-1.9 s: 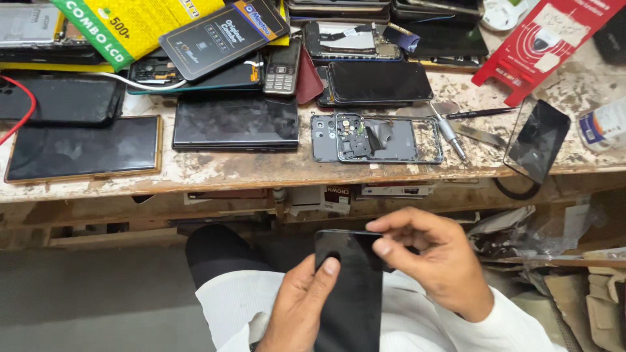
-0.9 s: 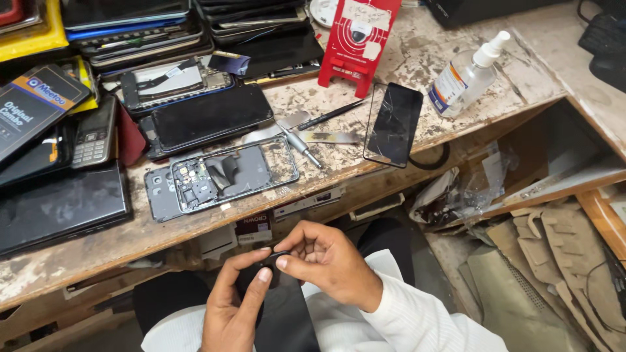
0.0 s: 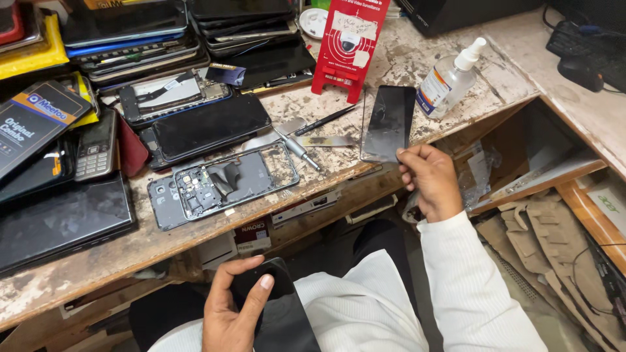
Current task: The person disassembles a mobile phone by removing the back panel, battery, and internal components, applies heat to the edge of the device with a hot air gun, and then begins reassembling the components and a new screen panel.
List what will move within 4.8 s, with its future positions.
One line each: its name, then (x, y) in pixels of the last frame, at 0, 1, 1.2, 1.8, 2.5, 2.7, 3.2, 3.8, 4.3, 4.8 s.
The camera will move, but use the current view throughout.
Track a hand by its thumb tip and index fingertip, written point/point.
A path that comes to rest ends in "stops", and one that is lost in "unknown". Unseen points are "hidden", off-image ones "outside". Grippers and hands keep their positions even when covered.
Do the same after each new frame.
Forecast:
black Vivo smartphone with exposed battery: (276, 318) (271, 316) (271, 314) (271, 312) (270, 306) (270, 303) (258, 243) (253, 199) (257, 192) (256, 188)
black anti-static backing sheet: (388, 123) (377, 120) (378, 118) (380, 121) (389, 104) (393, 105) (428, 55) (349, 114) (360, 129) (347, 123)
clear glass screen protector with black border: (385, 124) (372, 120) (371, 117) (373, 120) (372, 111) (350, 107) stops
left hand: (270, 279)/(261, 263) (265, 280)/(257, 263) (266, 278)/(258, 262) (266, 278)/(257, 258) (261, 272)/(251, 253) (262, 272)/(249, 246) (262, 229)/(227, 177) (256, 181)/(217, 134) (263, 180)/(225, 135) (262, 179)/(229, 135)
right hand: (400, 152)/(403, 159) (405, 133)/(401, 121) (401, 129)/(400, 121) (403, 126)/(402, 113) (408, 118)/(406, 107) (412, 116)/(407, 106) (416, 84)/(423, 77) (371, 129)/(358, 118) (329, 141)/(323, 126) (299, 145)/(302, 132)

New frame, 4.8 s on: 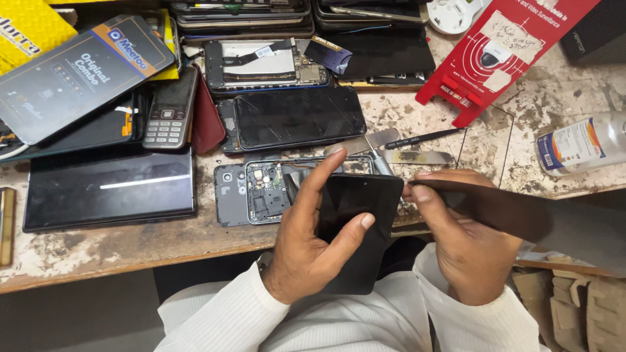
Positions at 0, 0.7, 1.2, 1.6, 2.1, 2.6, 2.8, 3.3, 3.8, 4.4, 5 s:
black Vivo smartphone with exposed battery: (356, 233) (353, 231) (351, 238) (346, 310) outside outside outside outside outside outside outside
black anti-static backing sheet: (528, 217) (471, 275) (524, 131) (495, 184) (469, 230) (466, 233) (459, 227) (455, 223) (451, 225) (474, 227) (420, 328)
left hand: (364, 223)/(341, 152) (363, 221)/(340, 154) (361, 225)/(339, 157) (351, 290)/(329, 237) (359, 321)/(356, 296) (360, 316)/(361, 299) (358, 303)/(358, 294) (362, 309)/(362, 300) (364, 307)/(361, 299) (354, 295)/(355, 296) (346, 296)/(347, 293)
right hand: (421, 192)/(430, 177) (406, 190)/(410, 175) (415, 185)/(417, 166) (399, 246)/(397, 238) (381, 289)/(382, 285) (378, 297)/(381, 296) (377, 299)/(380, 300) (381, 305)/(383, 298) (379, 306)/(381, 293) (397, 307)/(390, 301) (391, 313)/(397, 294)

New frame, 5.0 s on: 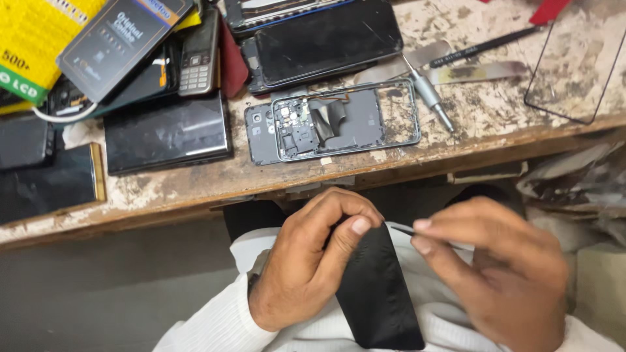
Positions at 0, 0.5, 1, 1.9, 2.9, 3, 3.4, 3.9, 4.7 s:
black Vivo smartphone with exposed battery: (374, 284) (359, 286) (354, 286) (358, 290) (334, 289) (338, 287) (342, 283) (350, 292) (384, 291)
black anti-static backing sheet: (455, 259) (441, 302) (424, 307) (445, 300) (475, 251) (475, 253) (465, 251) (463, 285) (527, 281)
left hand: (364, 220)/(369, 220) (360, 229)/(369, 227) (361, 230)/(370, 227) (363, 231)/(367, 211) (344, 239)/(355, 217) (345, 239)/(356, 220) (353, 253)/(364, 245) (362, 267)/(361, 256) (385, 255)/(383, 251)
right hand: (423, 245)/(429, 224) (422, 299)/(412, 257) (414, 311)/(406, 254) (424, 303)/(401, 258) (433, 260)/(423, 234) (433, 259)/(425, 236) (439, 261)/(427, 242) (425, 285)/(429, 269) (449, 271)/(455, 264)

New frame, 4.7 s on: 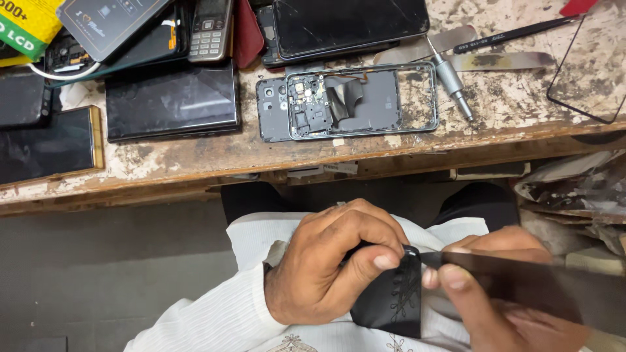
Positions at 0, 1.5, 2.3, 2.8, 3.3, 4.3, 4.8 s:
black Vivo smartphone with exposed battery: (387, 290) (364, 252) (370, 213) (369, 212) (374, 206) (364, 234) (369, 190)
black anti-static backing sheet: (533, 288) (475, 77) stops
left hand: (391, 254)/(388, 249) (378, 199)/(362, 163) (390, 151)/(360, 127) (371, 149)/(353, 119) (346, 148)/(330, 103) (339, 190)/(335, 145) (323, 131)/(307, 79)
right hand: (450, 273)/(457, 266) (456, 222)/(443, 199) (408, 237)/(392, 211) (405, 235)/(389, 206) (412, 232)/(395, 203) (422, 170)/(420, 156) (417, 181)/(405, 144)

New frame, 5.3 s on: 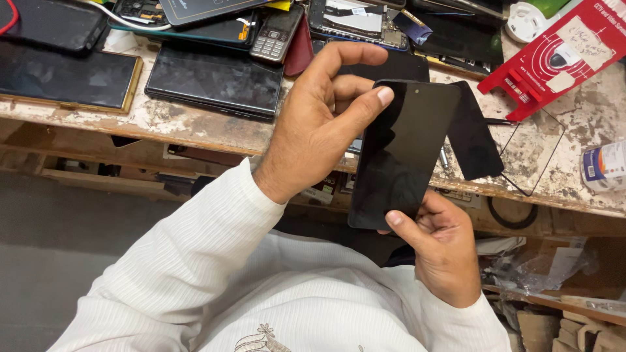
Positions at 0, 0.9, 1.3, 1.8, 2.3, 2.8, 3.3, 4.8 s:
black Vivo smartphone with exposed battery: (403, 156) (407, 146) (403, 145) (410, 149) (269, 216) (333, 179) (324, 186) (342, 218)
left hand: (383, 97)/(381, 58) (377, 125)/(388, 87) (382, 143)/(385, 89) (386, 153)/(386, 97) (369, 257)/(365, 162) (291, 174)/(370, 120) (267, 153)/(371, 120) (314, 185)/(373, 207)
right hand: (392, 215)/(389, 194) (389, 216)/(389, 186) (390, 213)/(391, 185) (391, 211)/(394, 186) (363, 304)/(358, 262) (341, 239)/(365, 196) (351, 219)/(367, 190) (364, 199)/(366, 185)

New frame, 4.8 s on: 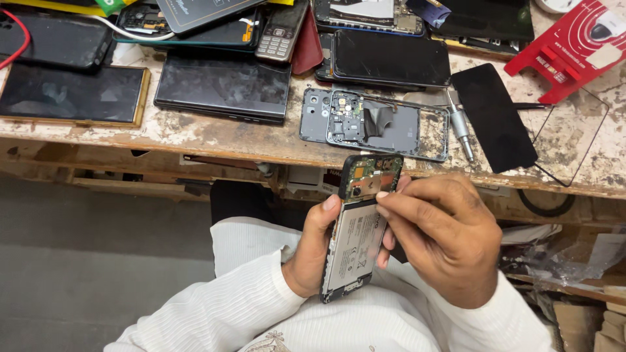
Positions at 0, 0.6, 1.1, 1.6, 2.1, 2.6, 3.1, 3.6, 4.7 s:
black Vivo smartphone with exposed battery: (360, 227) (366, 231) (361, 227) (364, 214) (357, 173) (352, 163) (355, 159) (346, 161) (369, 106)
left hand: (329, 192)/(393, 212) (351, 195)/(396, 226) (349, 190)/(390, 228) (341, 177)/(399, 190) (313, 134)/(389, 137) (305, 123)/(387, 130) (304, 122)/(388, 122) (325, 131)/(389, 139) (341, 62)/(404, 57)
right hand: (384, 207)/(386, 193) (385, 212)/(391, 200) (379, 209)/(385, 197) (403, 198)/(415, 194) (417, 232)/(430, 218) (391, 238)/(399, 210) (389, 235)/(397, 205) (385, 234)/(396, 205) (455, 109)/(456, 97)

